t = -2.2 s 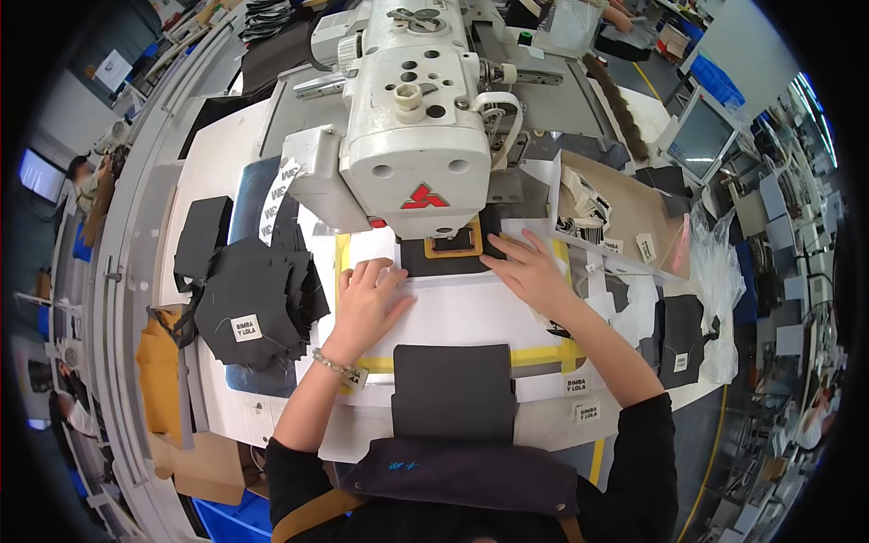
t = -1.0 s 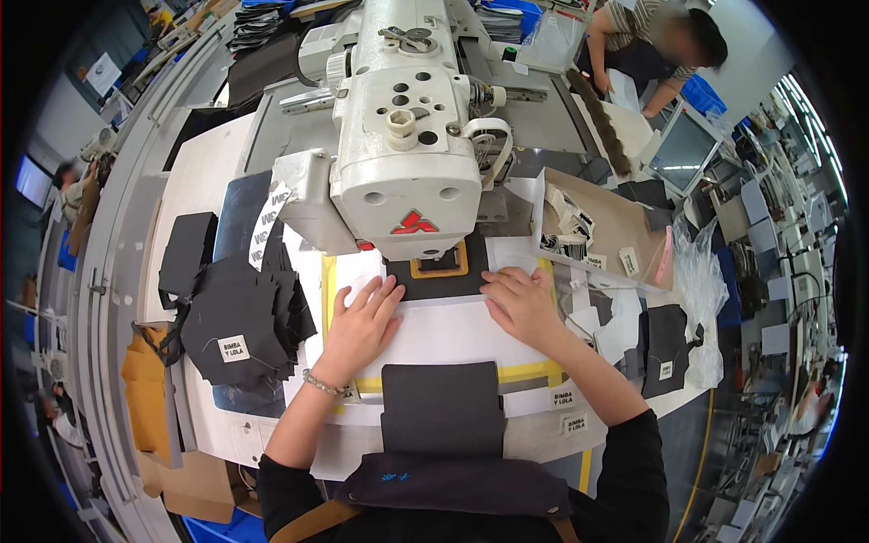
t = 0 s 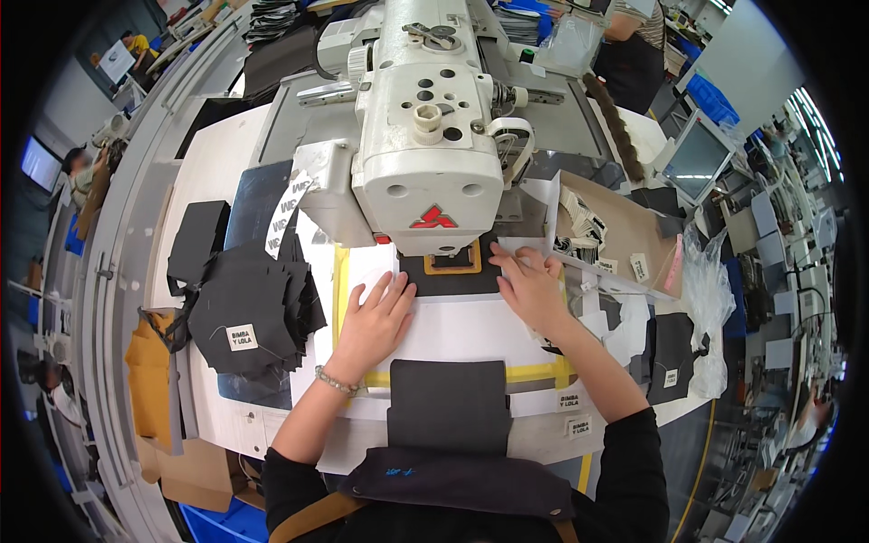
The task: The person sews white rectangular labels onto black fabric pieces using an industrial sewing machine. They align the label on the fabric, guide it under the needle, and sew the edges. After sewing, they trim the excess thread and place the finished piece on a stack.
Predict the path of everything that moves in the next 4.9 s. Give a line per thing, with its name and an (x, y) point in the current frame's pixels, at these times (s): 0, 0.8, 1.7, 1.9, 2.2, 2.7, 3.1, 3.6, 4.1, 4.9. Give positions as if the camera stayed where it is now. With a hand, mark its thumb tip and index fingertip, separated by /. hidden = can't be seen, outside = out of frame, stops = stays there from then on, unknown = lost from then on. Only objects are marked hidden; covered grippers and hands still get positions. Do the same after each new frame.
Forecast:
white BIMBA Y LOLA label: (357, 388) (357, 388) (357, 388) (357, 388) (357, 388) (357, 388) (352, 383) (428, 385) (452, 378) (502, 342)
left hand: (407, 314)/(410, 288) (406, 324)/(412, 293) (406, 325)/(409, 293) (406, 326)/(409, 293) (401, 325)/(411, 293) (334, 362)/(343, 349) (345, 392)/(339, 378) (417, 395)/(422, 373) (386, 355)/(383, 358) (378, 408)/(378, 417)
right hand: (504, 281)/(496, 262) (500, 308)/(497, 283) (502, 294)/(496, 276) (503, 297)/(497, 278) (502, 299)/(497, 277) (513, 334)/(508, 312) (485, 360)/(483, 334) (428, 389)/(421, 386) (455, 375)/(446, 382) (506, 332)/(498, 345)

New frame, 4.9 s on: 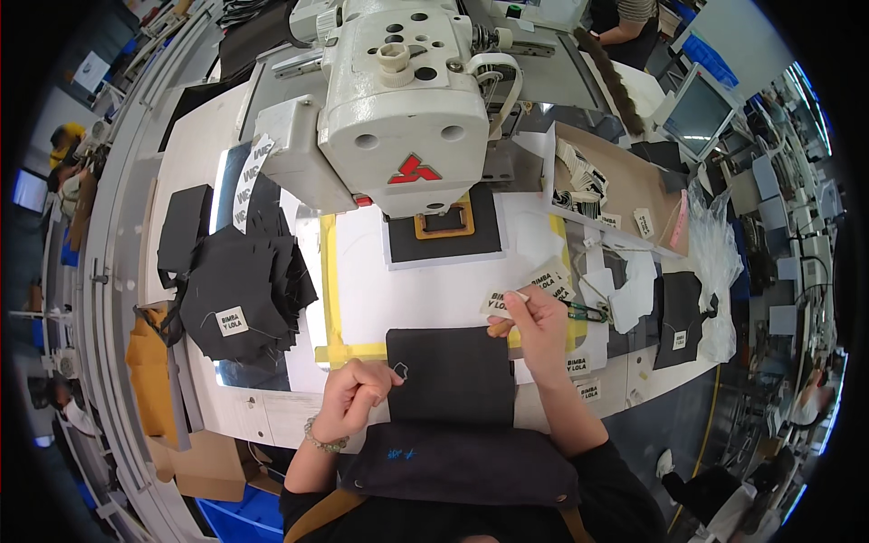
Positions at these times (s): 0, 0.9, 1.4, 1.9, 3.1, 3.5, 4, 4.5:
white BIMBA Y LOLA label: (504, 305) (461, 340) (456, 342) (455, 341) (456, 315) (455, 307) (456, 228) (451, 219)
left hand: (376, 383)/(376, 392) (435, 352)/(428, 354) (360, 333)/(357, 319) (422, 336)/(417, 334) (434, 306)/(431, 318) (439, 311)/(432, 333) (428, 291)/(419, 282) (431, 277)/(425, 237)
right hand: (507, 294)/(499, 308) (464, 338)/(466, 342) (455, 342)/(465, 347) (455, 341)/(463, 345) (465, 306)/(455, 287) (468, 298)/(458, 283) (463, 221)/(461, 220) (456, 211)/(460, 211)

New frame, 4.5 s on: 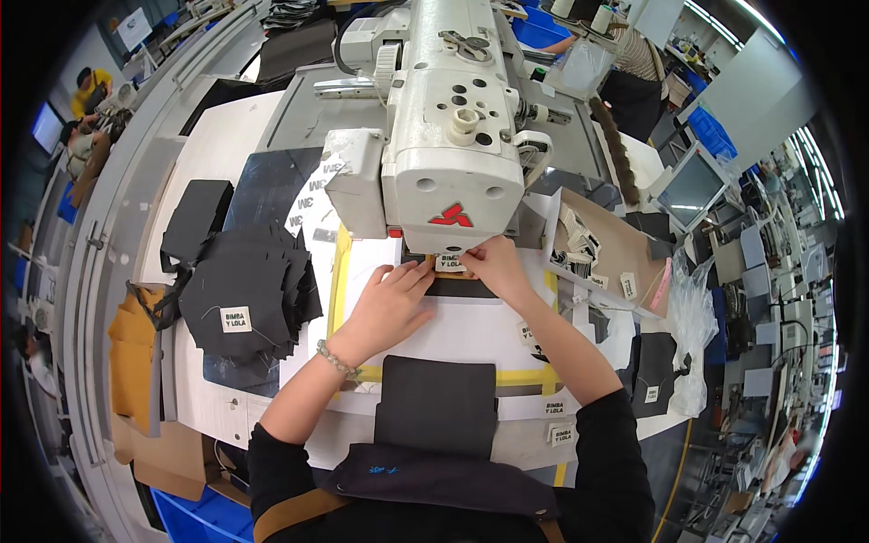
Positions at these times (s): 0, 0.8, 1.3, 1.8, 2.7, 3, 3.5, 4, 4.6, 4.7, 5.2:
left hand: (429, 313)/(429, 276) (448, 312)/(446, 268) (445, 311)/(445, 270) (430, 306)/(426, 258) (429, 305)/(416, 258) stops
right hand: (458, 256)/(461, 257) (456, 258)/(461, 255) (470, 288)/(469, 275) (462, 293)/(446, 268) (458, 291)/(440, 268) (463, 292)/(444, 270) (465, 290)/(449, 269) (464, 288)/(446, 267) (469, 287)/(451, 272) stops

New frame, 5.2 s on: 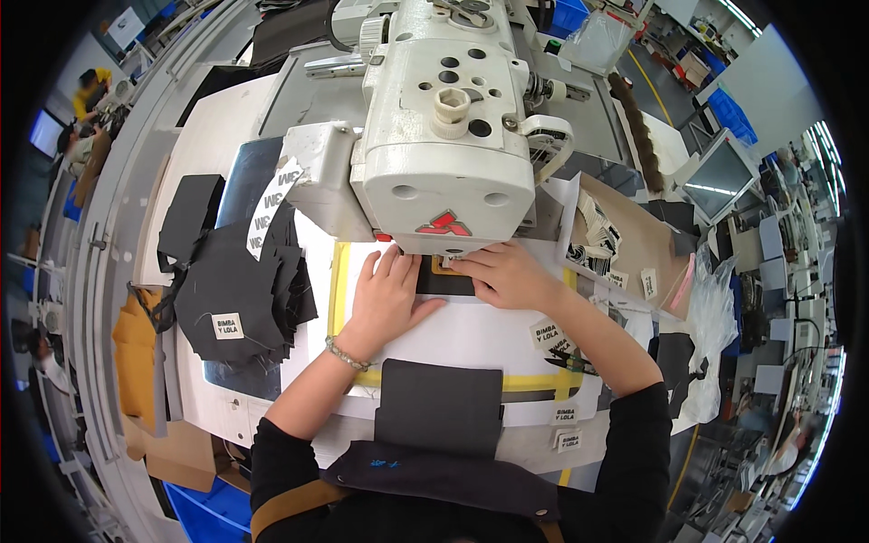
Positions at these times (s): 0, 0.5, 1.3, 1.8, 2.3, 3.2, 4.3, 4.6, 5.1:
left hand: (439, 301)/(415, 255) (435, 304)/(415, 255) (435, 284)/(410, 240) (421, 294)/(395, 250) (413, 299)/(390, 252) (403, 297)/(394, 292) (420, 281)/(429, 266) (421, 278)/(438, 264) (427, 276)/(442, 265)
right hand: (478, 282)/(457, 267) (475, 285)/(454, 267) (474, 268)/(452, 249) (471, 290)/(449, 267) (468, 299)/(447, 274) (469, 306)/(449, 280) (472, 298)/(464, 278) (474, 284)/(470, 267) (470, 287)/(465, 271)

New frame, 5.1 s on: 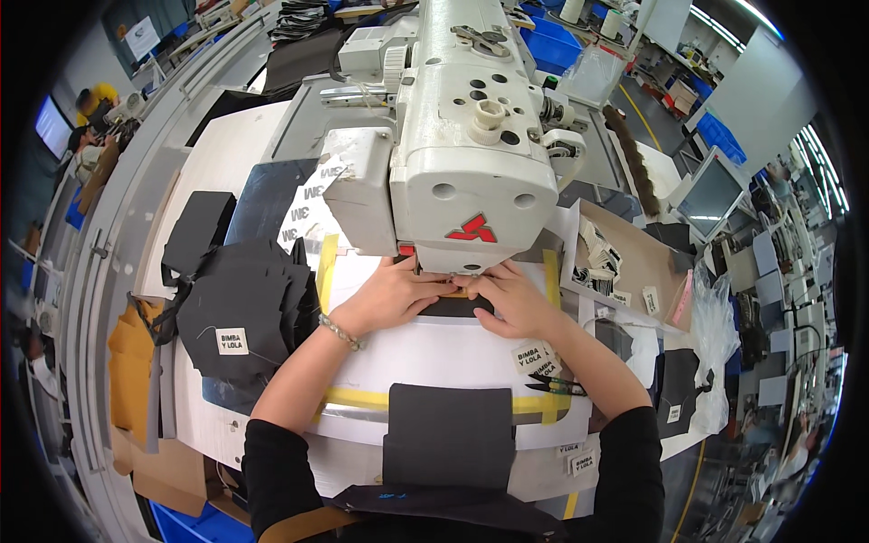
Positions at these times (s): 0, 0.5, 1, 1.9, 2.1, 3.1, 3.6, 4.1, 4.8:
black fabric piece: (455, 301) (450, 300) (450, 296) (447, 298) (446, 297) (448, 281) (459, 284) (465, 284) (449, 329)
white BIMBA Y LOLA label: (459, 281) (450, 281) (445, 277) (447, 278) (448, 277) (446, 266) (464, 278) (464, 277) (448, 346)
left hand: (435, 302)/(450, 291) (430, 301)/(436, 287) (427, 298)/(446, 283) (426, 295)/(446, 286) (422, 297)/(442, 285) (416, 284)/(436, 268) (403, 309)/(408, 288) (427, 304)/(419, 303) (397, 377)/(409, 364)
right hand: (478, 311)/(474, 296) (475, 310)/(468, 294) (478, 305)/(481, 291) (483, 310)/(482, 298) (481, 308)/(482, 296) (476, 286)/(483, 280) (503, 304)/(510, 303) (500, 324)/(510, 305) (497, 376)/(491, 367)

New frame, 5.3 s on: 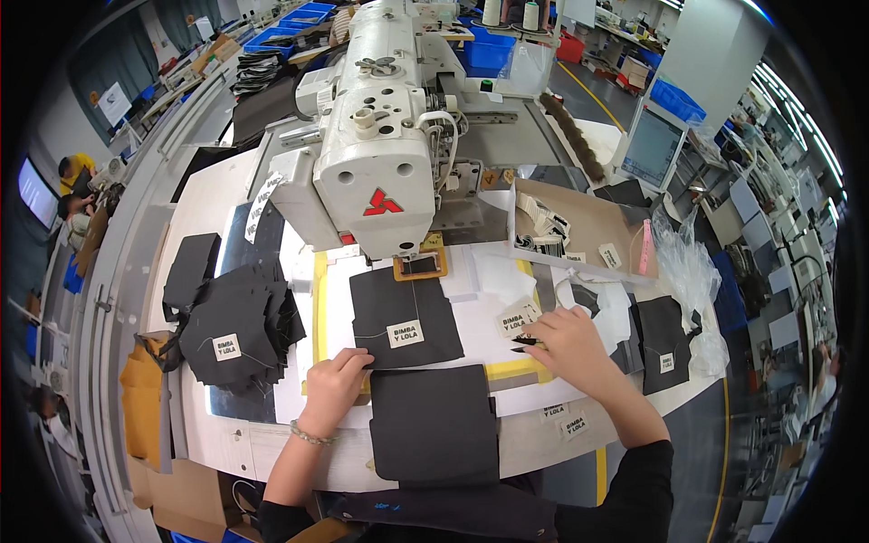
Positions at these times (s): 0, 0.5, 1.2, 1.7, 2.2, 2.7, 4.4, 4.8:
black fabric piece: (405, 319) (377, 331) (359, 353) (357, 351) (344, 342) (341, 337) (329, 370) (315, 375)
white BIMBA Y LOLA label: (405, 333) (388, 342) (377, 363) (370, 367) hidden hidden (327, 387) (309, 394)
green and black thread snips: (540, 345) (551, 355) (418, 302) (418, 292) (480, 309) (492, 319) stops
left hand: (360, 368)/(366, 358) (370, 378)/(377, 373) (377, 414)/(382, 407) (350, 392)/(352, 387) (306, 356)/(311, 356) (320, 374)/(315, 371) (278, 384)/(284, 371) (248, 379)/(255, 364)
right hand: (529, 352)/(528, 332) (539, 357)/(545, 345) (430, 309)/(410, 297) (429, 300)/(418, 288) (484, 321)/(477, 295) (416, 347)/(401, 296) (538, 351)/(525, 342) (607, 335)/(606, 325)

